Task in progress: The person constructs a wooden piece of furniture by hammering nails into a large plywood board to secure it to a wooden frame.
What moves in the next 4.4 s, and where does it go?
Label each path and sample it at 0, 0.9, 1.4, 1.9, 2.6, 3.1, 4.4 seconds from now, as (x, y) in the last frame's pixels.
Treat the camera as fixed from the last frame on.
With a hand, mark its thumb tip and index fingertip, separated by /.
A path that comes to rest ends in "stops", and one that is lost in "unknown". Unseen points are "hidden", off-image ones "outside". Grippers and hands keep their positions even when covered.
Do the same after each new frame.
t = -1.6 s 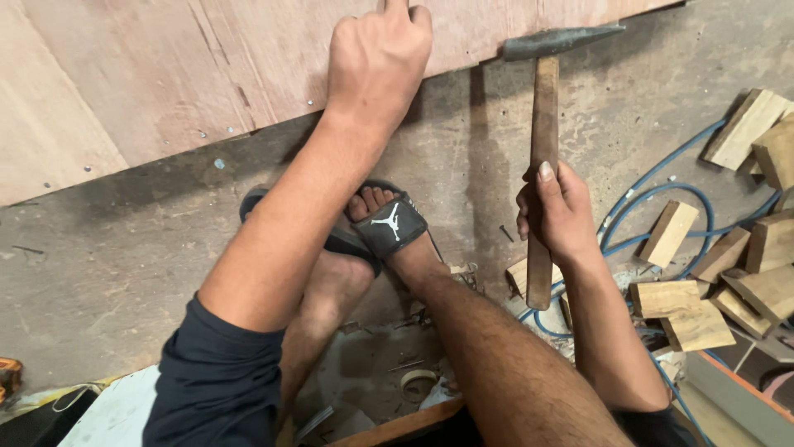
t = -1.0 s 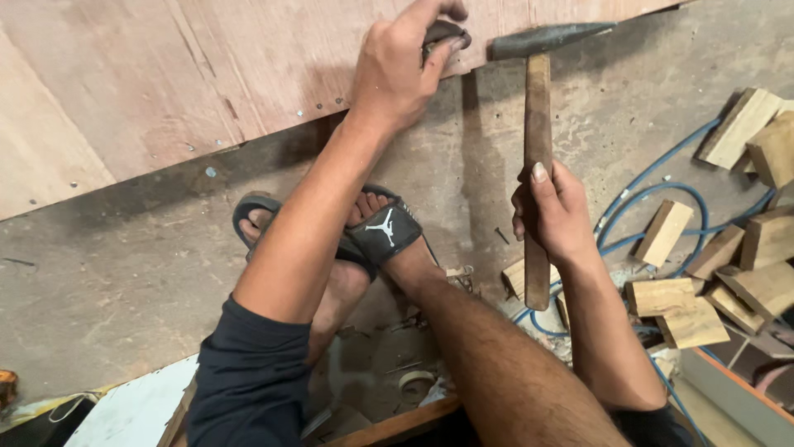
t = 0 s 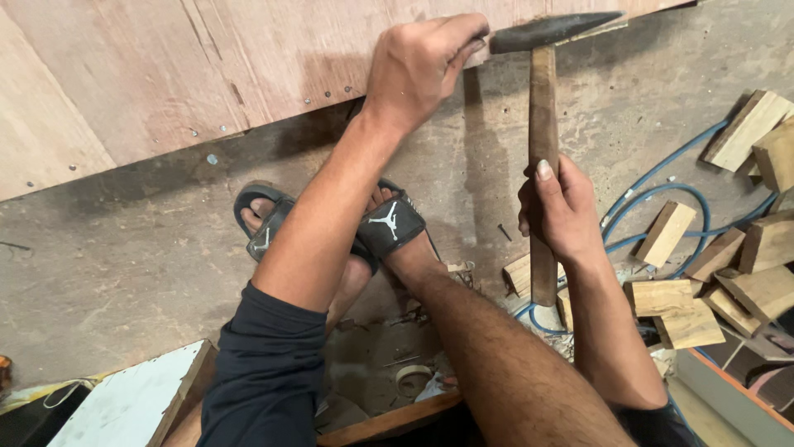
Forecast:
wooden-handled hammer: (543, 129) (548, 133) (538, 144) (575, 121) (718, 224) (497, 190) (493, 195)
dark metal nail: (483, 41) (480, 49) (473, 54) (473, 54) (473, 54) hidden hidden
left hand: (481, 36)/(482, 31) (482, 52)/(475, 18) (436, 63)/(441, 44) (422, 57)/(434, 42) (416, 47)/(421, 42) (347, 193)/(352, 183) (410, 88)/(413, 81)
right hand: (541, 163)/(529, 178) (547, 182)/(566, 175) (538, 190)/(551, 178) (571, 184)/(575, 176) (545, 199)/(562, 199) (491, 216)/(508, 220) (488, 217)/(498, 225)

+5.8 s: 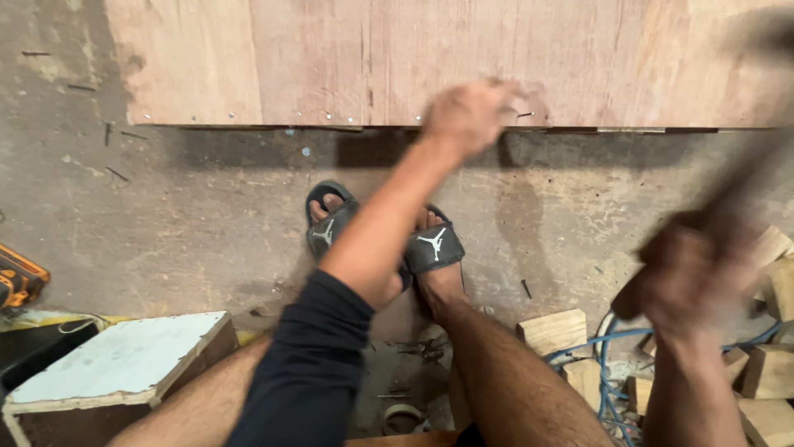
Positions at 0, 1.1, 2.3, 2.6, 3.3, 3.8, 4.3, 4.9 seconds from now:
wooden-handled hammer: (738, 186) (762, 313) (566, 297) (545, 295) (536, 290) (592, 293) (637, 252) (631, 253)
bunch of dark nails: hidden hidden hidden (381, 271) (466, 255) (578, 184) hidden hidden
left hand: (504, 105)/(508, 97) (442, 80)/(448, 56) (391, 168)/(393, 124) (379, 250)/(382, 243) (473, 258)/(476, 255) (591, 198)/(592, 184) (597, 187)/(601, 180) (599, 181)/(604, 176)
right hand: (642, 232)/(654, 212) (656, 272)/(643, 251) (576, 179)/(562, 171) (549, 278)/(583, 265) (530, 306)/(529, 311) (573, 311)/(563, 318) (617, 281)/(618, 283) (624, 290)/(646, 277)

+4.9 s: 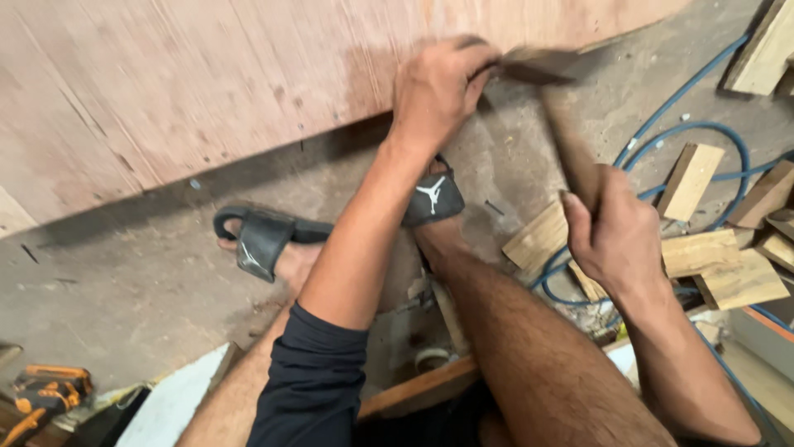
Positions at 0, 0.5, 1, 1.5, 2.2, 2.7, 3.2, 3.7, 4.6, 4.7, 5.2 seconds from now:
wooden-handled hammer: (571, 149) (612, 145) (545, 197) (620, 172) (561, 136) (681, 128) (608, 162) (517, 172) (506, 190) (506, 190) (510, 196)
bunch of dark nails: hidden (441, 70) hidden hidden hidden hidden hidden (340, 219) hidden hidden hidden
dark metal nail: hidden hidden hidden hidden hidden hidden hidden hidden hidden (425, 160) (441, 78)
left hand: (497, 64)/(501, 53) (470, 81)/(465, 43) (440, 106)/(447, 39) (426, 83)/(450, 33) (429, 85)/(455, 29) (433, 85)/(456, 39) (423, 135)/(410, 102) (323, 210)/(322, 194) (430, 184)/(434, 184) (429, 167)/(431, 166) (439, 84)/(436, 74)
right hand: (581, 196)/(608, 170) (590, 186)/(605, 178) (543, 224)/(563, 198) (580, 215)/(586, 203) (397, 156)/(409, 168) (519, 187)/(524, 189) (582, 214)/(587, 196) (515, 206)/(534, 201) (505, 212)/(523, 214) (505, 212)/(522, 214) (511, 222)/(522, 224)

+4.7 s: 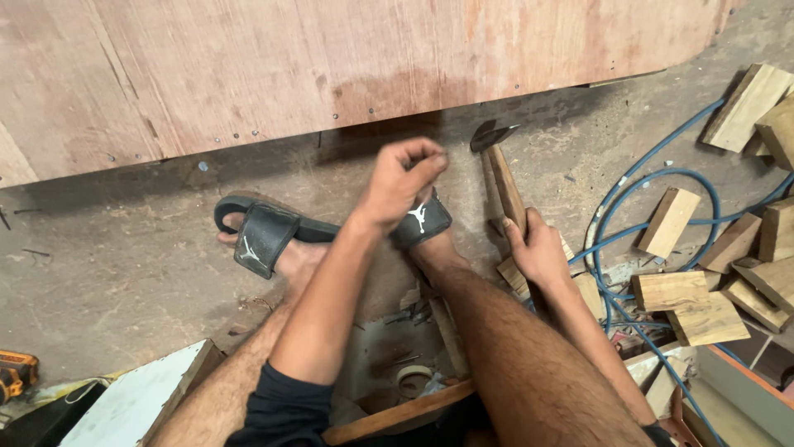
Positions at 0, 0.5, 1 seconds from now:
wooden-handled hammer: (510, 199) (514, 205) (543, 172)
dark metal nail: (443, 156) (470, 79) (472, 87)
left hand: (447, 163)/(448, 163) (468, 84)/(466, 75) (476, 94)/(478, 78)
right hand: (507, 221)/(522, 225) (513, 229)/(522, 233) (543, 217)/(562, 188)

